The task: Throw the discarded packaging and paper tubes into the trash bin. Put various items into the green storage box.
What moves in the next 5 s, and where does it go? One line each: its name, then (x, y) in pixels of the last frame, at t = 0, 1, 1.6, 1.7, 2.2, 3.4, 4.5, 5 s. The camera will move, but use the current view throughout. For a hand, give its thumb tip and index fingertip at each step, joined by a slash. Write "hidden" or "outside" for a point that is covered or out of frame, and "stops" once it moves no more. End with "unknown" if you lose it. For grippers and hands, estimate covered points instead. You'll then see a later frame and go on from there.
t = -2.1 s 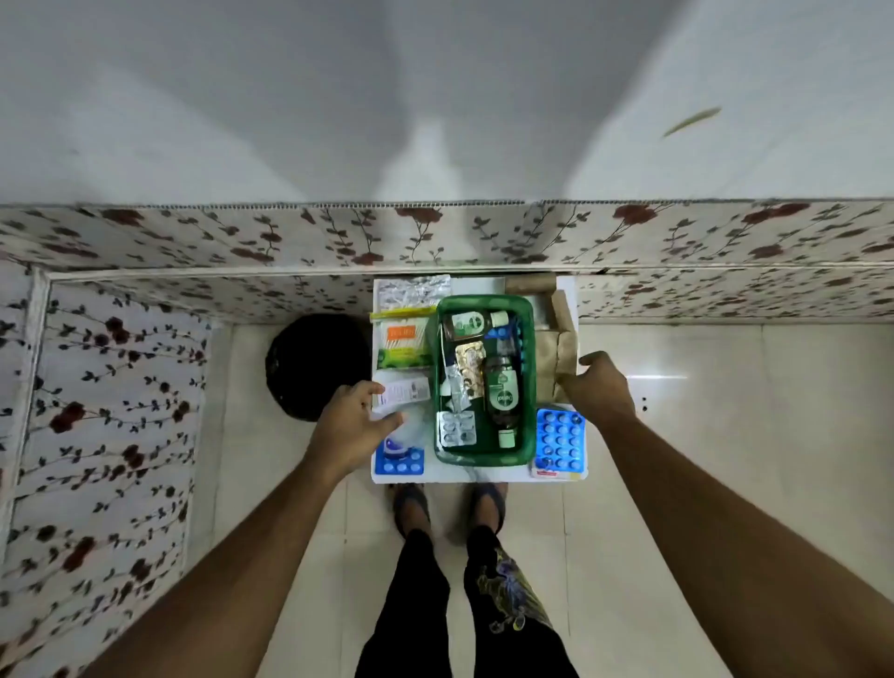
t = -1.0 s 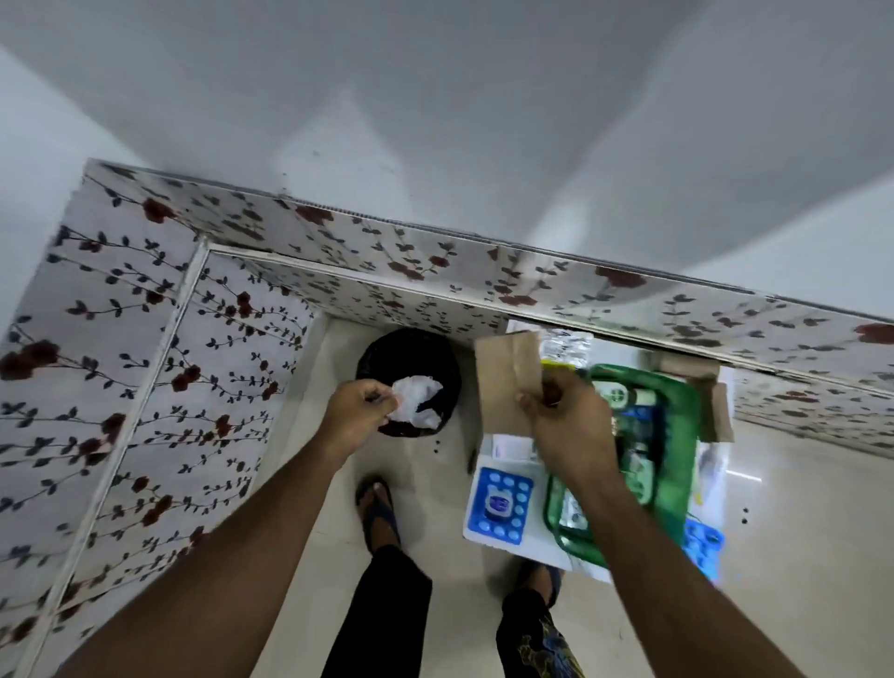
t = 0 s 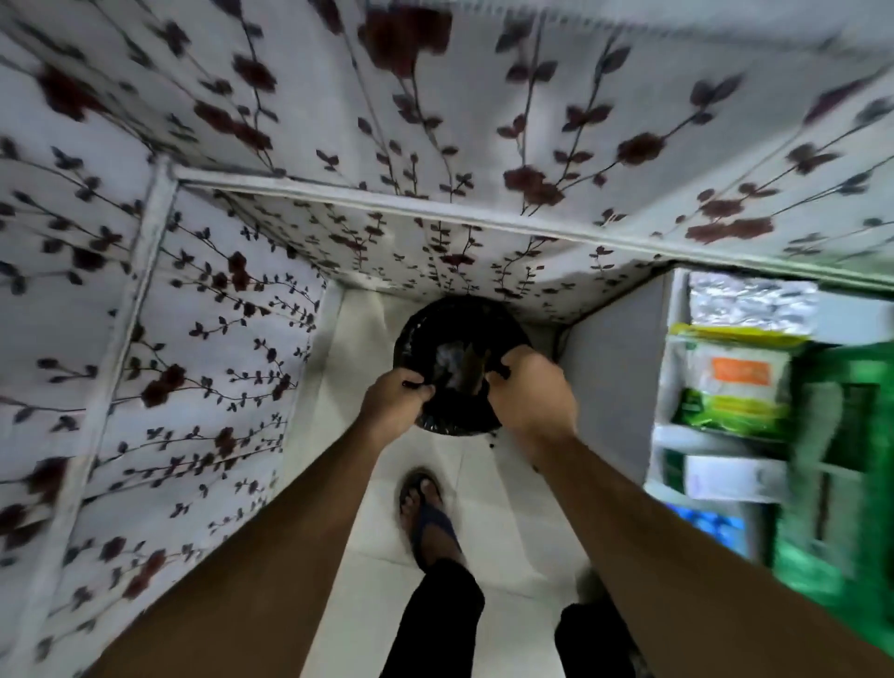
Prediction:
white medicine carton: (729, 478) (756, 478) outside outside hidden outside stops
small blue-lidded jar: (775, 600) (775, 600) (775, 600) (775, 600) (775, 600) (775, 600) (856, 544) outside
left hand: (435, 391)/(425, 388) (724, 507)/(716, 443) outside outside outside (761, 510)/(770, 497) outside/(874, 528) outside
right hand: (502, 372)/(510, 360) outside outside outside outside outside outside outside

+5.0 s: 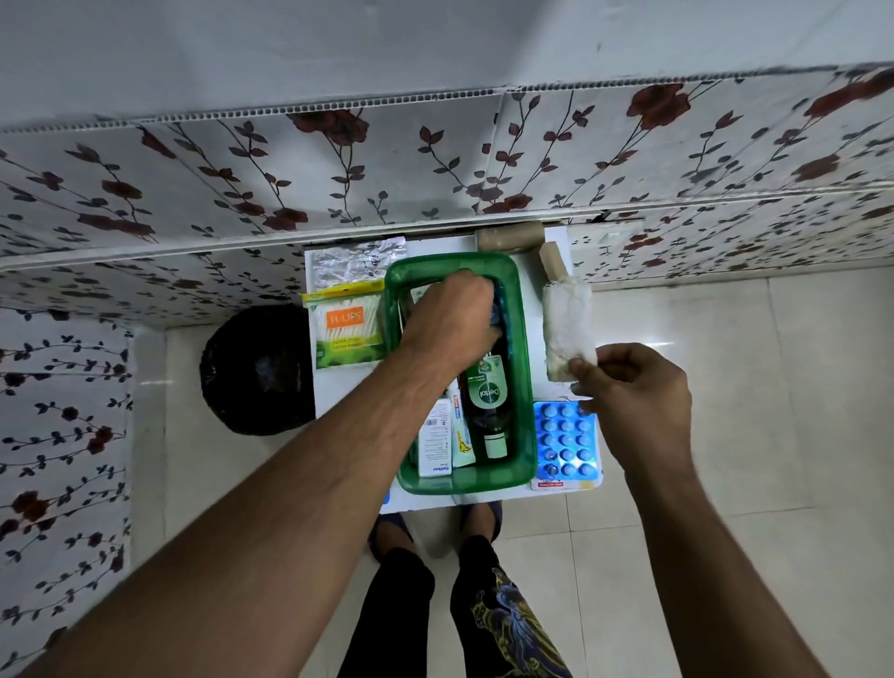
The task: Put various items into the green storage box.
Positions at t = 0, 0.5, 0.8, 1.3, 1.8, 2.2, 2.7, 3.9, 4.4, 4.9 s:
small blue-lidded jar: (418, 363) (482, 316) (482, 316) (482, 316) (482, 316) (482, 316) (482, 316) (482, 316) (482, 316) hidden
white gauze roll: (568, 328) (411, 343) (408, 341) stops
blue pill blister pack: (346, 476) (346, 476) (346, 476) (346, 476) (331, 478) (407, 403) (484, 429) hidden hidden hidden
blue pill blister pack: (566, 440) (566, 440) (566, 440) (566, 440) (565, 447) (595, 423) (607, 402) (465, 427) stops
Tulips cotton swab packet: (348, 324) (348, 324) (348, 324) (348, 324) (348, 324) (348, 324) (348, 324) (353, 325) (358, 337) (433, 281)
tan bandage roll: (553, 261) (553, 261) (553, 261) (553, 261) (553, 261) (553, 261) (553, 261) (550, 274) (544, 278) (579, 344)
left hand: (497, 332)/(480, 312) (336, 327)/(346, 323) (327, 354)/(337, 349) (353, 464)/(331, 419) (324, 470)/(312, 454) (387, 380)/(410, 356) (463, 395)/(471, 380) (359, 373)/(332, 297) (354, 393)/(332, 324) (445, 352)/(407, 257)
right hand: (576, 360)/(590, 363) (429, 361)/(434, 344) (430, 364)/(430, 346) (566, 439)/(598, 404) (571, 441)/(595, 429) (616, 423)/(636, 414) (637, 398)/(647, 380) (544, 271)/(574, 264) (542, 264)/(555, 304) (577, 350)/(578, 349)

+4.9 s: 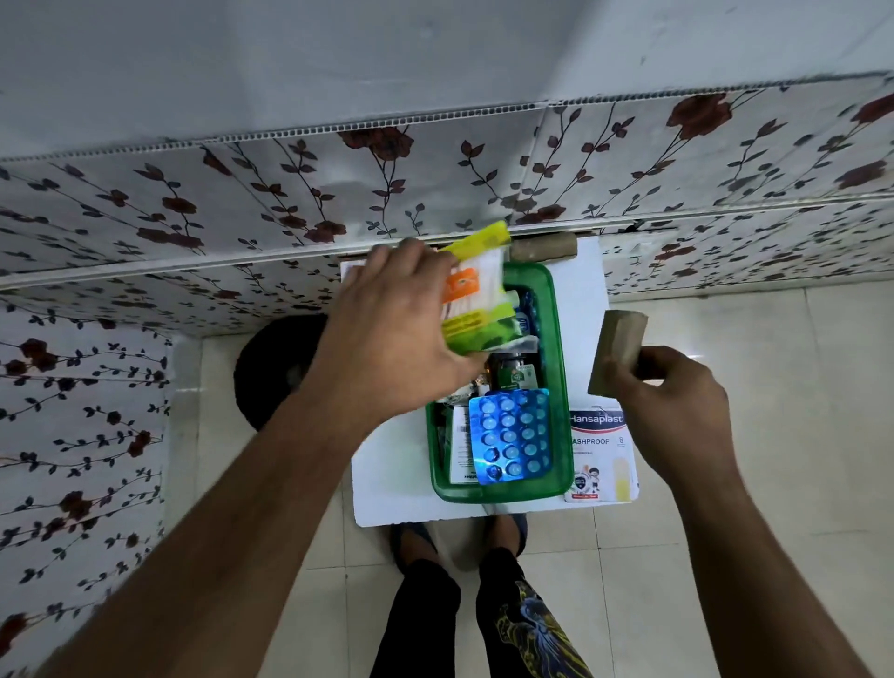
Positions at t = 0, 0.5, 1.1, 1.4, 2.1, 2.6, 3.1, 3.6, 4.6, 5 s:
Tulips cotton swab packet: (472, 289) (515, 320) (516, 325) (513, 327) stops
tan bandage roll: (616, 354) (592, 384) (540, 425) (543, 433) stops
tan bandage roll: (542, 247) (542, 247) (542, 247) (542, 247) (532, 249) (569, 265) (611, 314) (515, 428) (513, 447) (513, 447)
silver foil pill strips: (391, 275) (391, 275) (391, 275) (391, 275) (410, 284) (366, 298) (466, 402) (467, 424) stops
Hansaplast plaster packet: (601, 456) (601, 456) (601, 456) (601, 456) (601, 456) (601, 456) (601, 456) (600, 455) (599, 454) (622, 452)
left hand: (484, 359)/(446, 267) (511, 371)/(504, 299) (515, 360)/(504, 296) (517, 344)/(506, 287) (387, 300)/(384, 266) (365, 300)/(358, 286) (468, 404)/(460, 335) (455, 446)/(444, 366) (527, 353)/(532, 331) (606, 356)/(621, 349)
right hand: (616, 359)/(615, 358) (580, 396)/(588, 395) (517, 431)/(574, 426) (548, 384)/(582, 396) (540, 268)/(529, 248) (561, 241)/(575, 243) (615, 298)/(627, 262) (501, 422)/(531, 394) (602, 460)/(638, 437) (631, 453)/(648, 455)

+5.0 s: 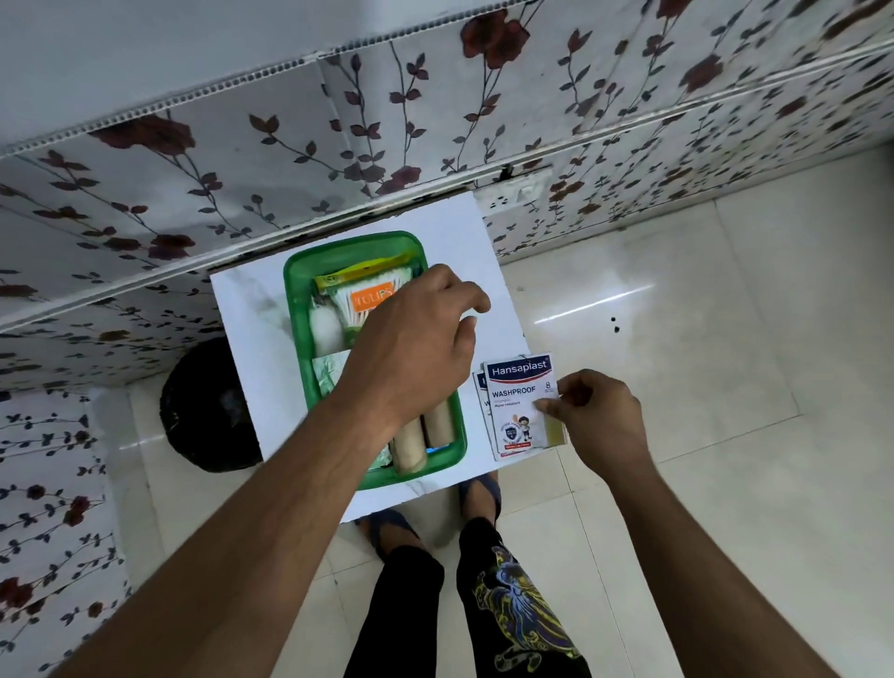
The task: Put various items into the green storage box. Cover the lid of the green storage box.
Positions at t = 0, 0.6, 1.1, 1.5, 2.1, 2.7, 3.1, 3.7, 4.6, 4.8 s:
Hansaplast plaster packet: (524, 403) (385, 290) (330, 311) (322, 313) (269, 322) (269, 322) (269, 322) (269, 322) hidden hidden
Hansaplast plaster packet: (487, 417) (487, 417) (509, 407) (516, 340) (323, 318) (344, 311) (344, 311) (344, 311) hidden hidden
green lid with yellow label: hidden hidden hidden hidden hidden hidden hidden (219, 364) (355, 350) (363, 355)
green storage box: (376, 361) (376, 361) (376, 361) (376, 361) (376, 361) (376, 361) (385, 357) (394, 353) (361, 353) (361, 353)
left hand: (471, 313)/(487, 302) (370, 297)/(354, 228) (329, 323)/(296, 264) (342, 335)/(313, 285) (283, 327)/(282, 290) (302, 389)/(309, 375) (331, 393)/(336, 389) (224, 377)/(217, 343) (297, 316)/(281, 293) (299, 330)/(295, 311)
right hand: (542, 401)/(558, 399) (535, 315)/(533, 309) (511, 420)/(544, 384) (576, 337)/(570, 331) (404, 306)/(408, 281) (415, 344)/(437, 297) (457, 358)/(453, 360) (463, 357)/(461, 357) (387, 322)/(398, 301) (403, 318)/(400, 301)

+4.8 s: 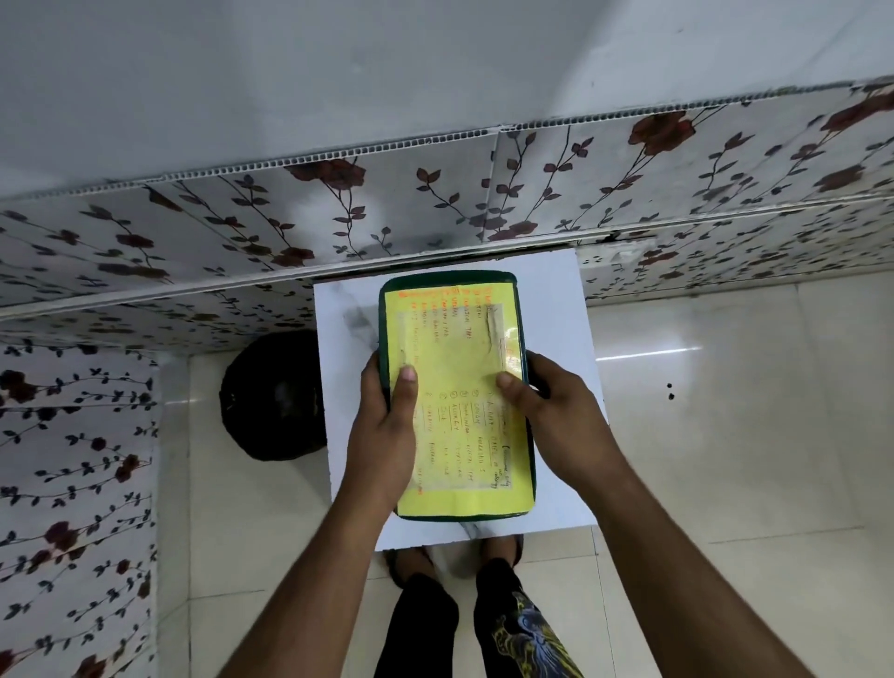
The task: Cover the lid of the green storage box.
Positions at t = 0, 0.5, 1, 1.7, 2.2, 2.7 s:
left hand: (407, 365)/(399, 342) (406, 374)/(385, 334) (386, 278)/(404, 298) (386, 270)/(406, 290) (418, 393)/(394, 372) (430, 524)/(416, 449)
right hand: (503, 370)/(498, 350) (505, 377)/(500, 343) (500, 271)/(473, 296) (502, 266)/(485, 301) (488, 399)/(507, 364) (507, 502)/(507, 433)

